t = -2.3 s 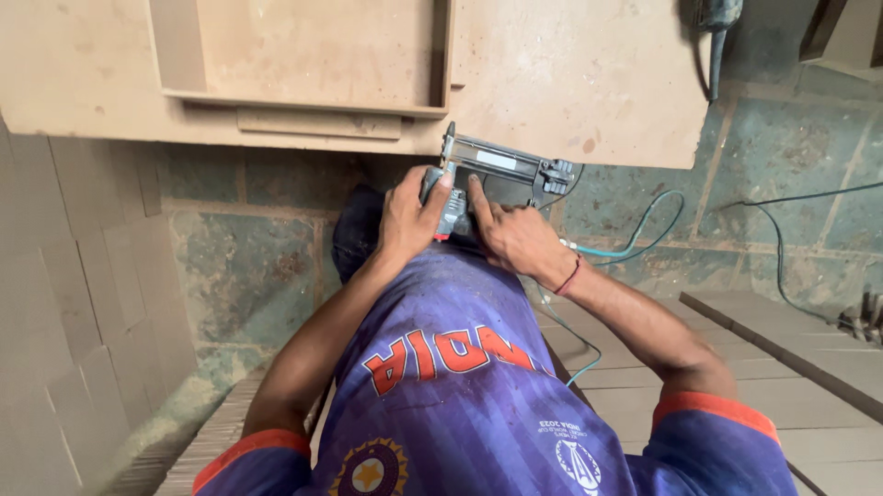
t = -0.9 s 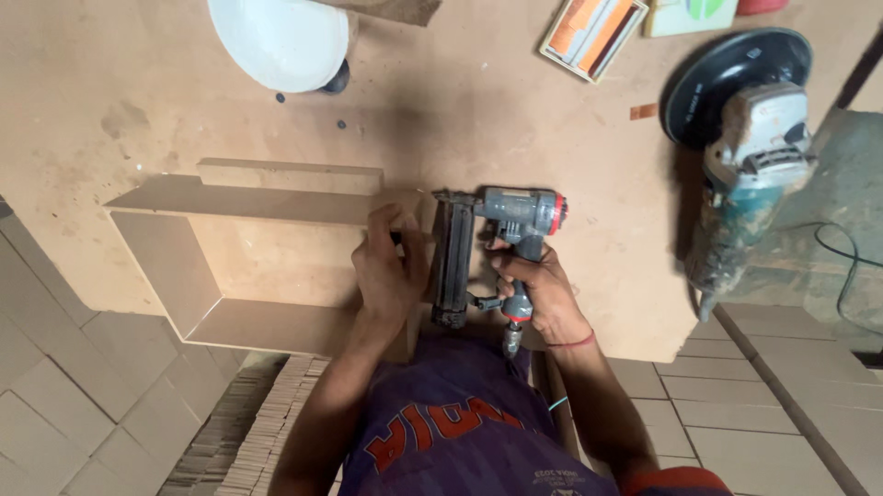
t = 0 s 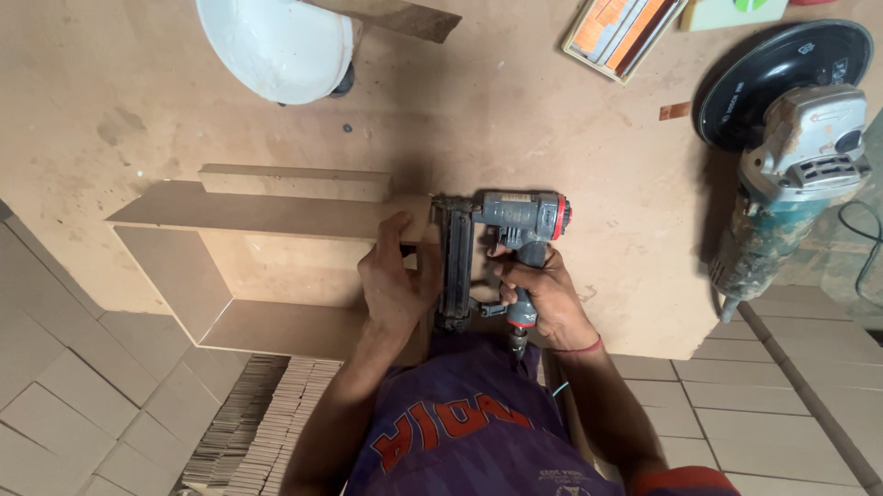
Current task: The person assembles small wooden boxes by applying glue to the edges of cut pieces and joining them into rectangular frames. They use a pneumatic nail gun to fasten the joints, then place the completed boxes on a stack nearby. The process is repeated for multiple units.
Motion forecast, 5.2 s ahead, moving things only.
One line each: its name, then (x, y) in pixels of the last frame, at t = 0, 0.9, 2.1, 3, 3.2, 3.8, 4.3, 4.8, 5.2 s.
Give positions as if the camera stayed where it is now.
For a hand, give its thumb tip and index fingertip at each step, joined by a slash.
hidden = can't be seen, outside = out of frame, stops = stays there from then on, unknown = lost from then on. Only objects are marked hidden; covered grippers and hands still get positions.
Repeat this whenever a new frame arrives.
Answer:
grey and red pneumatic nail gun: (502, 245) (502, 251) (513, 257) (517, 203) (528, 201) (532, 189) (541, 183) (553, 195) (549, 195)
rectangular wooden box frame: (279, 273) (282, 275) (286, 258) (349, 237) (356, 240) (357, 233) (340, 201) (349, 226) (344, 210)
left hand: (430, 232)/(408, 215) (425, 237)/(396, 214) (425, 238)/(384, 203) (361, 221)/(354, 224) (381, 219)/(371, 224) (389, 231)/(387, 209) (391, 182)/(383, 163) (421, 252)/(398, 203) (408, 239)/(389, 190)
right hand: (506, 276)/(501, 254) (505, 282)/(499, 258) (506, 292)/(507, 269) (521, 237)/(517, 223) (529, 235)/(527, 219) (527, 221)/(527, 207) (533, 214)/(534, 200) (544, 222)/(545, 210) (541, 221)/(544, 210)

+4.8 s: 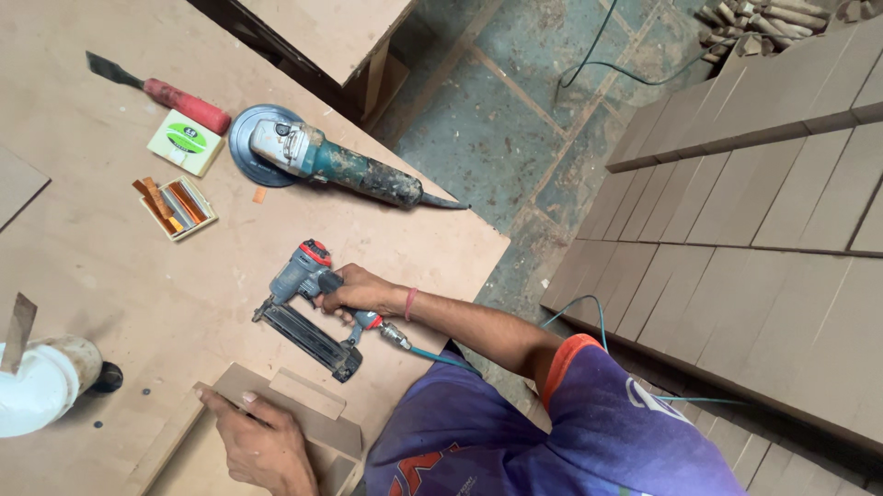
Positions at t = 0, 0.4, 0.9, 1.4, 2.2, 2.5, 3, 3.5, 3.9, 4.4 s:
grey and red pneumatic nail gun: (306, 298) (306, 300) (306, 300) (303, 293) (305, 294) (307, 290) (313, 289) (318, 312) (271, 322) (234, 348)
rectangular wooden box frame: (255, 448) (255, 448) (271, 451) (268, 439) (275, 439) (279, 437) (284, 435) outside outside outside
left hand: (248, 395)/(195, 390) (248, 401)/(200, 393) (251, 403)/(214, 394) (244, 393)/(212, 387) (251, 393)/(222, 386) (255, 392)/(224, 384) (265, 390)/(226, 386) (289, 412)/(239, 428) (287, 423)/(244, 434) (278, 418)/(244, 428)
right hand: (325, 309)/(321, 305) (325, 311)/(321, 306) (318, 308)/(322, 307) (315, 300)/(320, 300) (314, 302)/(319, 301) (318, 298)/(322, 297) (326, 296)/(330, 296) (330, 316)/(331, 311) (287, 317)/(287, 316) (239, 336)/(239, 337)

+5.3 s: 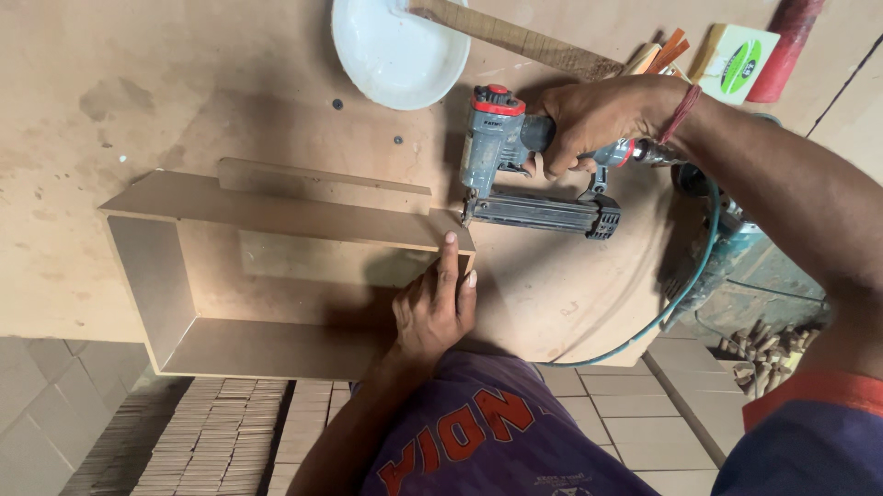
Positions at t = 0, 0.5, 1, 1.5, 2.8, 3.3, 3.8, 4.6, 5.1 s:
grey and red pneumatic nail gun: (517, 158) (530, 171) (539, 171) (538, 203) (515, 173) (212, 45) (209, 71) (211, 74) (194, 78)
rectangular wooden box frame: (292, 282) (300, 280) (301, 279) (256, 326) (123, 270) (174, 215) (193, 205) (187, 200) (160, 198)
left hand: (470, 274)/(450, 232) (469, 271)/(450, 233) (472, 272)/(452, 232) (434, 283)/(392, 234) (141, 190)/(92, 136) (157, 217)/(115, 149) (147, 218)/(124, 158) (146, 203)/(112, 163) (148, 200)/(62, 157)
right hand: (557, 179)/(546, 172) (568, 193)/(554, 185) (577, 195)/(572, 186) (546, 237)/(561, 228) (523, 216)/(546, 204) (230, 66)/(244, 62) (218, 82)/(221, 60) (231, 93)/(244, 78) (209, 104)/(221, 98)

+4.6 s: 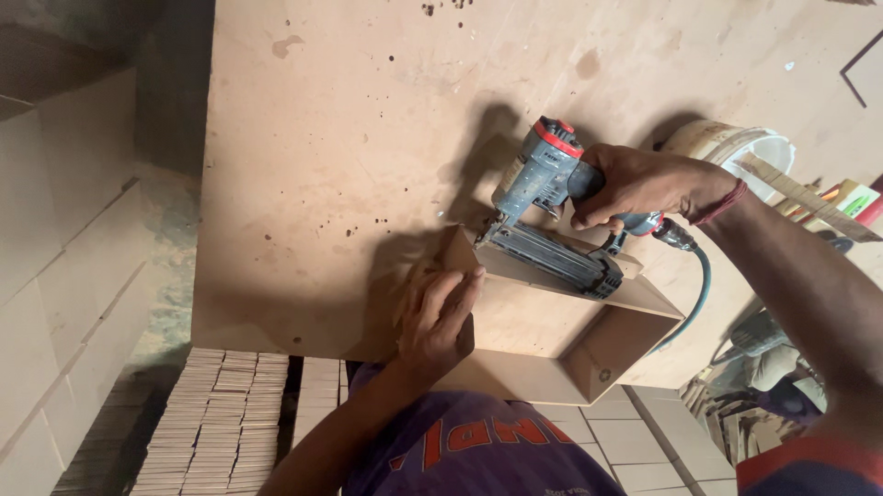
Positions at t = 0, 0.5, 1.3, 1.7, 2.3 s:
grey and red pneumatic nail gun: (552, 201) (567, 216) (598, 205) (647, 193) (477, 194)
rectangular wooden box frame: (541, 317) (539, 320) (563, 372) outside outside
left hand: (466, 298)/(480, 271) (469, 296)/(441, 258) (469, 269)/(441, 215) (433, 282)/(413, 232) (395, 170)/(462, 127)
right hand: (576, 227)/(596, 221) (589, 247)/(596, 243) (635, 215)/(592, 199) (644, 179)/(634, 161) (402, 242)/(492, 200)

